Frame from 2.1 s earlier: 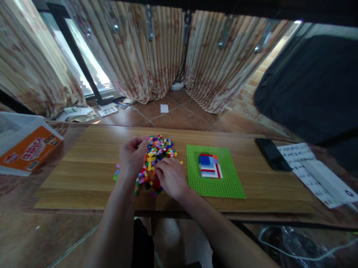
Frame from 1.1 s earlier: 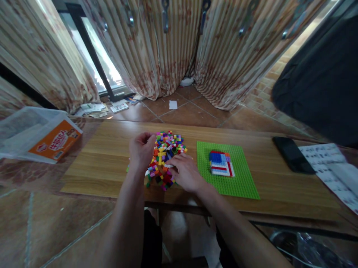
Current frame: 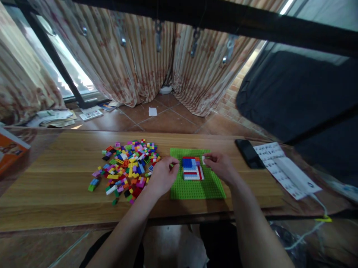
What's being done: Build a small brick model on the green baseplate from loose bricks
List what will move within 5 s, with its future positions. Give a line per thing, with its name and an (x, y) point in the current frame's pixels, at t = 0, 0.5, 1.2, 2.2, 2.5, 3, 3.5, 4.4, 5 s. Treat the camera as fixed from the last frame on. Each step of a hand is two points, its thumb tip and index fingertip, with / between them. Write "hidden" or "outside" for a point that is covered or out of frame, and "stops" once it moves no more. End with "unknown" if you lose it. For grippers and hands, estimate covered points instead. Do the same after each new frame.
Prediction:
small white brick: (204, 159) (201, 160) (200, 163) (197, 163) hidden hidden hidden hidden hidden
tiny pale brick: hidden hidden hidden hidden hidden hidden (151, 171) (159, 162) (159, 161)
left hand: (177, 165)/(181, 165) (182, 166)/(185, 167) (183, 169)/(183, 168) (167, 155)/(170, 158) (130, 140)/(134, 145) (115, 140)/(120, 144) (134, 146)/(134, 152) (159, 164)/(159, 169) (160, 162)/(159, 166)
right hand: (204, 160)/(201, 158) (200, 160)/(197, 161) (197, 159)/(196, 160) (206, 146)/(202, 151) (177, 162)/(173, 163) (153, 180)/(149, 177) (153, 174)/(150, 175) (159, 164)/(159, 166) (158, 163)/(160, 164)

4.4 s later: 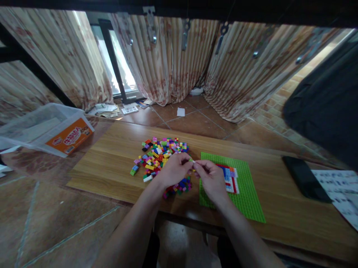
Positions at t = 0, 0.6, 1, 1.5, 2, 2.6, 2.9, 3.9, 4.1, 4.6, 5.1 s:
long blue brick: hidden hidden hidden hidden hidden hidden hidden (183, 181) (182, 179) (205, 169) (235, 173)
tiny pale brick: (194, 162) (194, 161) (189, 168) (187, 166) (192, 165) (191, 164) (188, 169) hidden hidden hidden hidden
left hand: (194, 164)/(192, 169) (194, 162)/(194, 166) (186, 167)/(187, 174) (184, 165)/(185, 173) (192, 163)/(192, 171) (191, 161)/(191, 165) (184, 168)/(190, 169) (169, 152)/(174, 151) (171, 152)/(176, 152) (194, 162)/(197, 163) (214, 169)/(217, 167)
right hand: (194, 164)/(193, 166) (194, 163)/(193, 164) (188, 169)/(188, 174) (187, 171)/(184, 166) (191, 167)/(189, 166) (193, 165)/(191, 167) (188, 171)/(185, 170) (184, 181)/(181, 180) (184, 178)/(181, 178) (206, 172)/(203, 169) (238, 177)/(234, 175)

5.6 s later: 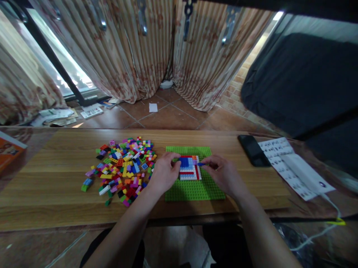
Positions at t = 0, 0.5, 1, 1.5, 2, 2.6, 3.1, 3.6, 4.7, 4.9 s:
small yellow brick: (159, 166) (159, 166) (159, 166) (159, 166) (159, 166) (159, 166) (159, 166) (159, 167) (193, 163) (191, 165)
left hand: (179, 163)/(182, 159) (181, 163)/(184, 157) (189, 169)/(195, 165) (190, 171)/(195, 165) (190, 174)/(196, 166) (158, 148)/(158, 142) (131, 142)/(132, 142) (131, 144)/(132, 143) (170, 158)/(175, 159) (175, 160)/(179, 159)
right hand: (203, 166)/(200, 166) (200, 167)/(196, 166) (199, 166)/(195, 165) (196, 162)/(198, 164) (194, 161)/(199, 165) (207, 149)/(207, 158) (167, 172)/(164, 175) (160, 168)/(155, 169) (194, 164)/(192, 164) (193, 166)/(190, 166)

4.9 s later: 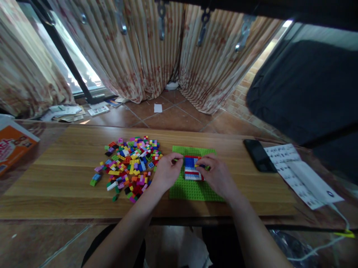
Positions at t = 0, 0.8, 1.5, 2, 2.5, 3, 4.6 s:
left hand: (181, 160)/(185, 159) (185, 163)/(188, 159) (184, 164)/(187, 158) (170, 152)/(173, 150) (172, 156)/(177, 153) (179, 178)/(188, 177) (102, 207)/(102, 193)
right hand: (198, 167)/(195, 166) (198, 162)/(199, 164) (198, 160)/(202, 165) (216, 146)/(211, 159) (209, 148)/(205, 159) (210, 153)/(205, 163) outside

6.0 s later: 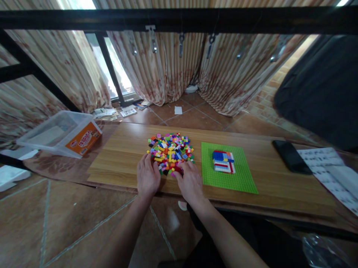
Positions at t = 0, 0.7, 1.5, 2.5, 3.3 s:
long red brick: (178, 169) (192, 164) (242, 161) (232, 162) (230, 161)
right hand: (176, 170)/(176, 168) (191, 166)/(189, 163) (241, 163)/(235, 158) (232, 163)/(234, 159) (234, 157)/(233, 156)

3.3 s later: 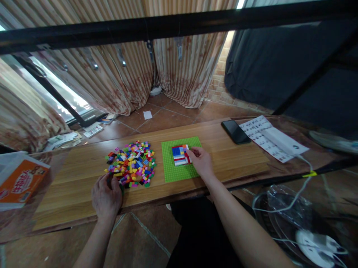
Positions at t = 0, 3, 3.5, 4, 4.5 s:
left hand: (115, 178)/(110, 174) (93, 208)/(88, 202) (114, 192)/(114, 186) (113, 185)/(116, 182) (121, 182)/(118, 176)

